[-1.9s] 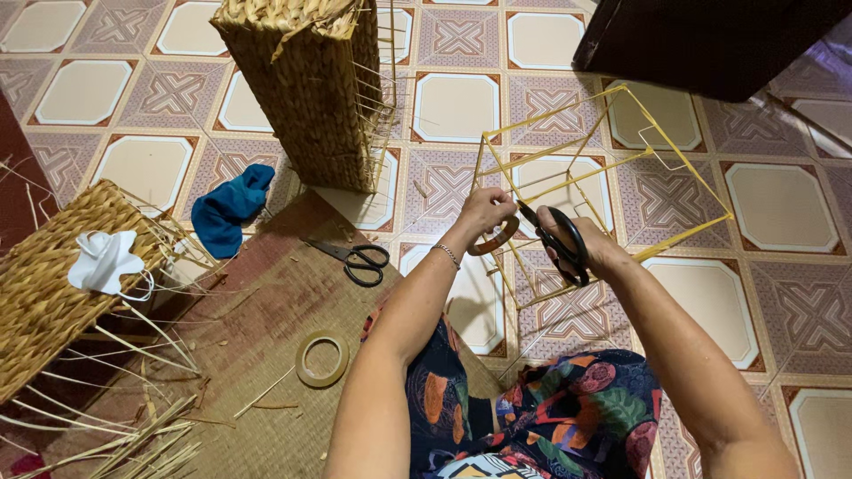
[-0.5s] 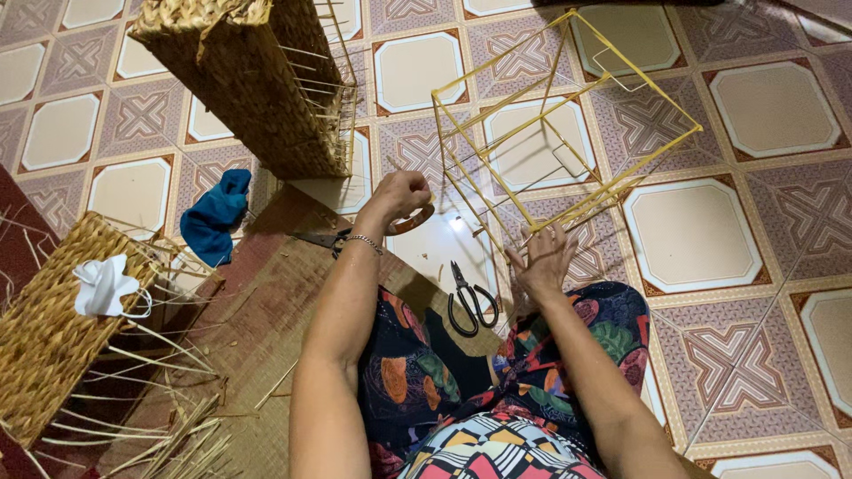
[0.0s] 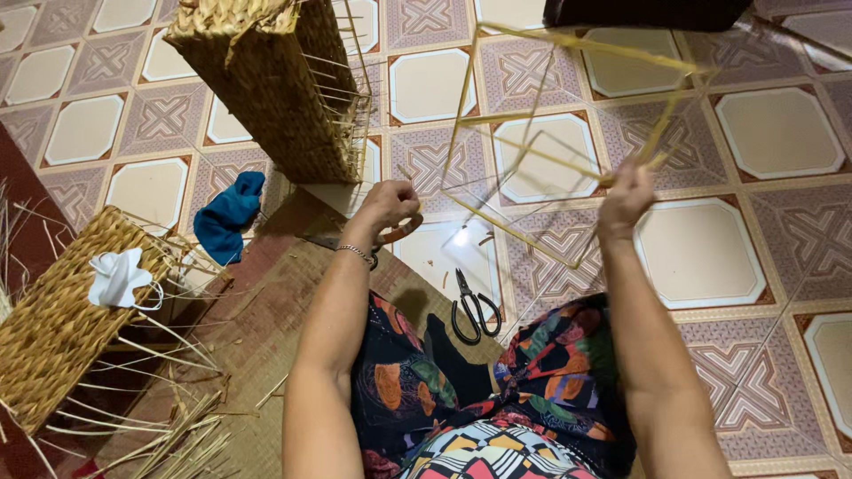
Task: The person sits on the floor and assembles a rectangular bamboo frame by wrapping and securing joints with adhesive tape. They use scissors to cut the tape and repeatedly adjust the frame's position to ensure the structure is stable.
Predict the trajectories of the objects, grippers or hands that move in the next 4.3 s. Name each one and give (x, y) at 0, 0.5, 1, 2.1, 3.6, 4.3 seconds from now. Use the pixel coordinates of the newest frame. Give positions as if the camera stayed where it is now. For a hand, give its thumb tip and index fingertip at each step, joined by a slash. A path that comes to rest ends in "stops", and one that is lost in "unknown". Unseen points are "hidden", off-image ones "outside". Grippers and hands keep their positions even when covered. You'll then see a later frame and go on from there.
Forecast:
yellow rectangular frame: (566, 140) (548, 151) (554, 188) (553, 194) (580, 181) (580, 181)
orange-brown tape roll: (398, 229) (393, 240) (430, 248) (412, 278) (452, 235) (463, 238)
left hand: (416, 206)/(413, 206) (416, 218)/(412, 220) (457, 227)/(453, 228) (450, 264)/(447, 265) (467, 205)/(469, 208) (482, 241)/(481, 204)
right hand: (633, 159)/(618, 177) (684, 189)/(663, 191) (620, 260)/(612, 257) (609, 175)/(616, 148) (514, 213)/(507, 206) (493, 227)/(496, 229)

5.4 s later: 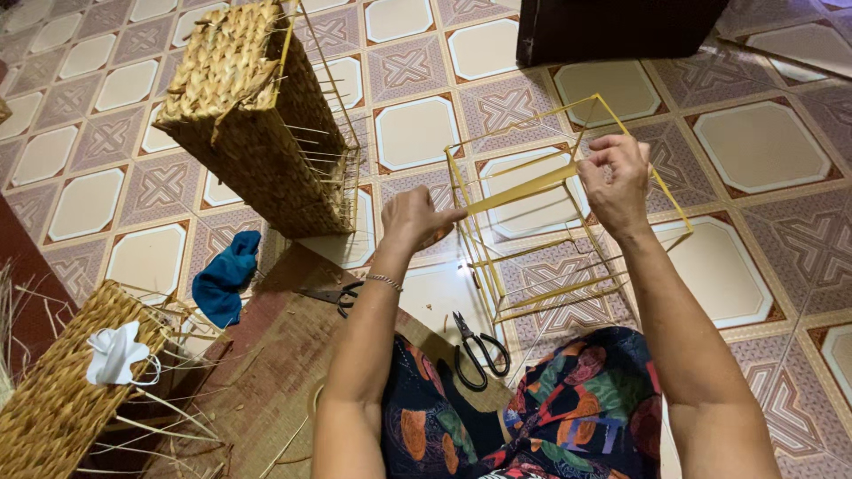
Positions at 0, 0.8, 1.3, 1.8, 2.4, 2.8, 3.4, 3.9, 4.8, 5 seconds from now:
left hand: (467, 217)/(429, 217) (462, 214)/(441, 221) (469, 211)/(447, 217) (472, 208)/(449, 212) (472, 202)/(449, 208) (470, 204)/(449, 205) (479, 207)/(472, 206) (469, 205)/(471, 209) (484, 197)/(480, 195) (479, 202)/(481, 200)
right hand: (585, 165)/(591, 170) (616, 161)/(619, 168) (617, 163)/(614, 169) (620, 161)/(617, 168) (616, 164)/(619, 165) (615, 161)/(620, 164) (608, 163)/(602, 161) (610, 161)/(607, 165) (500, 195)/(500, 167) (506, 298)/(500, 298)

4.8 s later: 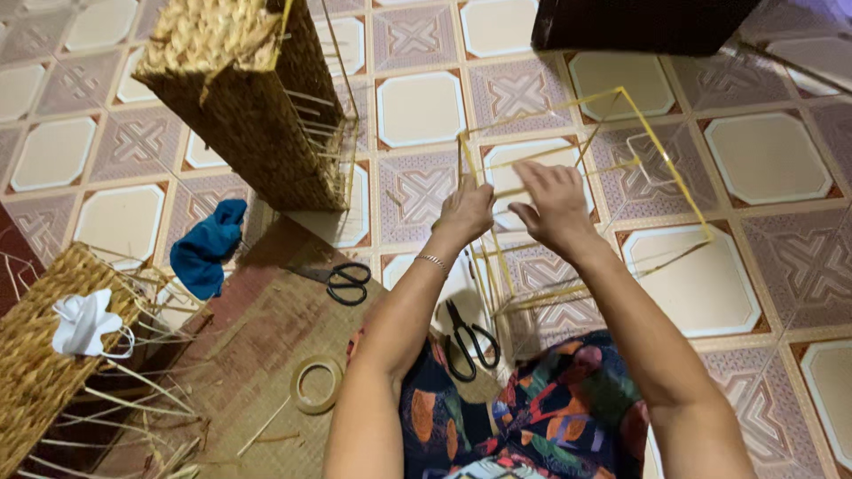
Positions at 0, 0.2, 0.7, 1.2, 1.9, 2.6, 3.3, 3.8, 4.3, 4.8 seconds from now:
black scissors: (466, 338) (466, 338) (461, 344) (462, 345) (514, 262) (506, 235) (508, 239) (481, 323) (463, 330) (484, 368)
orange-brown tape roll: hidden hidden (475, 233) (460, 233) (457, 226) (460, 227) (458, 234) (447, 270) (434, 315) (481, 349)
left hand: (492, 199)/(487, 196) (486, 203)/(488, 200) (485, 199)/(482, 190) (478, 212)/(472, 207) (474, 204)/(473, 201) (479, 203)/(475, 204) (478, 207)/(473, 207) (437, 210)/(435, 212) (445, 292)/(443, 293) (490, 345)/(493, 334)
right hand: (513, 202)/(517, 173) (512, 311)/(508, 311) (471, 368)/(477, 347) (464, 358)/(473, 341) (524, 232)/(498, 255) (497, 215)/(496, 235) (502, 207)/(486, 237) (476, 325)/(475, 309) (461, 346)/(458, 326) (508, 351)/(512, 338)

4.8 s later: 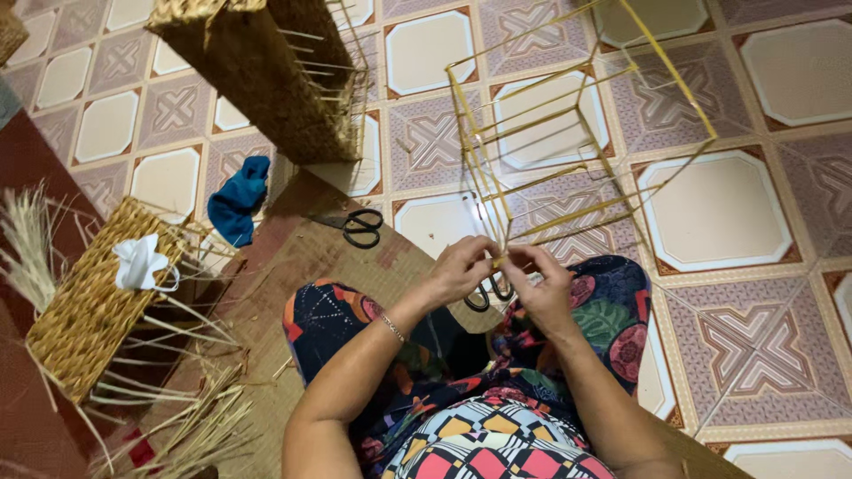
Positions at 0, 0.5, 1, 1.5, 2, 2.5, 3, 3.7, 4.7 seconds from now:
orange-brown tape roll: (482, 266) (505, 281) (528, 296) (573, 245) (592, 225) (577, 225) (525, 224) hidden (407, 199)
left hand: (490, 261)/(493, 252) (511, 280)/(515, 270) (533, 311)/(531, 291) (592, 248)/(582, 231) (615, 206)/(601, 209) (595, 214)/(594, 214) (530, 203)/(531, 201) (464, 190)/(433, 199) (465, 199)/(457, 194)
right hand: (506, 264)/(510, 252) (522, 281)/(526, 274) (574, 271)/(569, 269) (682, 196)/(679, 200) (692, 166)/(692, 171) (693, 163)/(710, 164) (669, 166)/(689, 162) (653, 166)/(664, 161) (643, 181)/(647, 174)

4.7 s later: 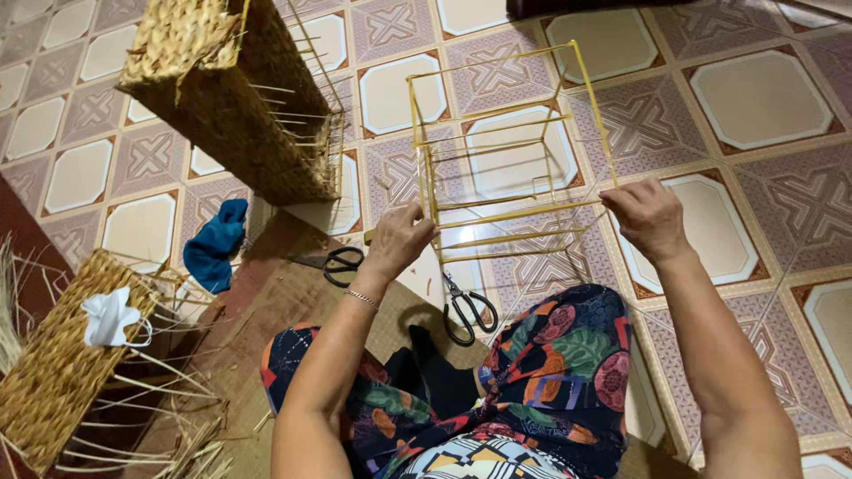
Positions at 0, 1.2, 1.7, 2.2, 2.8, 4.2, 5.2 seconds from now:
yellow rectangular frame: (509, 157) (504, 152) (504, 149) (501, 152) (507, 149) (504, 143) (507, 140)
orange-brown tape roll: (378, 236) (409, 246) (411, 245) (408, 250) (415, 246) stops
left hand: (435, 231)/(427, 227) (468, 233)/(460, 232) (466, 236)/(459, 241) (466, 233)/(455, 235) (475, 234)/(463, 234) (470, 230)/(460, 231) (468, 229)/(457, 231)
right hand: (603, 202)/(606, 196) (550, 185)/(544, 182) (545, 188)/(534, 194) (509, 226)/(496, 234) (523, 227)/(521, 226) (522, 218)/(525, 225) (571, 196)/(573, 200)

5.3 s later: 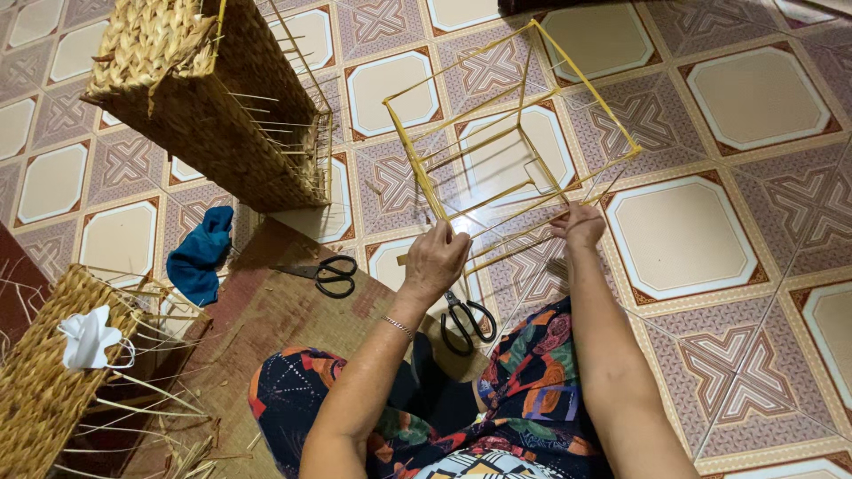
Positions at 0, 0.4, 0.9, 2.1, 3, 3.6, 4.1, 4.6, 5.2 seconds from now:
yellow rectangular frame: (509, 146) (506, 149) (506, 143) (499, 127) (499, 127) (499, 127) (499, 127) (499, 127) (487, 128)
black scissors: (463, 319) (463, 319) (463, 319) (458, 317) (534, 268) (528, 254) (522, 256) (459, 306) (442, 325)
orange-brown tape roll: (409, 258) (411, 258) hidden (473, 241) hidden hidden hidden (404, 252) (365, 257)
left hand: (469, 241)/(458, 245) (473, 240)/(459, 245) (472, 242)/(475, 226) (487, 232)/(482, 234) (478, 230)/(478, 230) (475, 229)/(474, 232) (473, 238)/(473, 237) (415, 239)/(417, 238) (374, 248)/(376, 246)
right hand: (571, 201)/(569, 206) (497, 243)/(493, 246) (499, 231)/(501, 242) (465, 314)/(469, 302) (551, 266)/(539, 276) (532, 250)/(545, 267) (524, 255)/(527, 265) (465, 321)/(462, 290) (478, 220)/(480, 212)

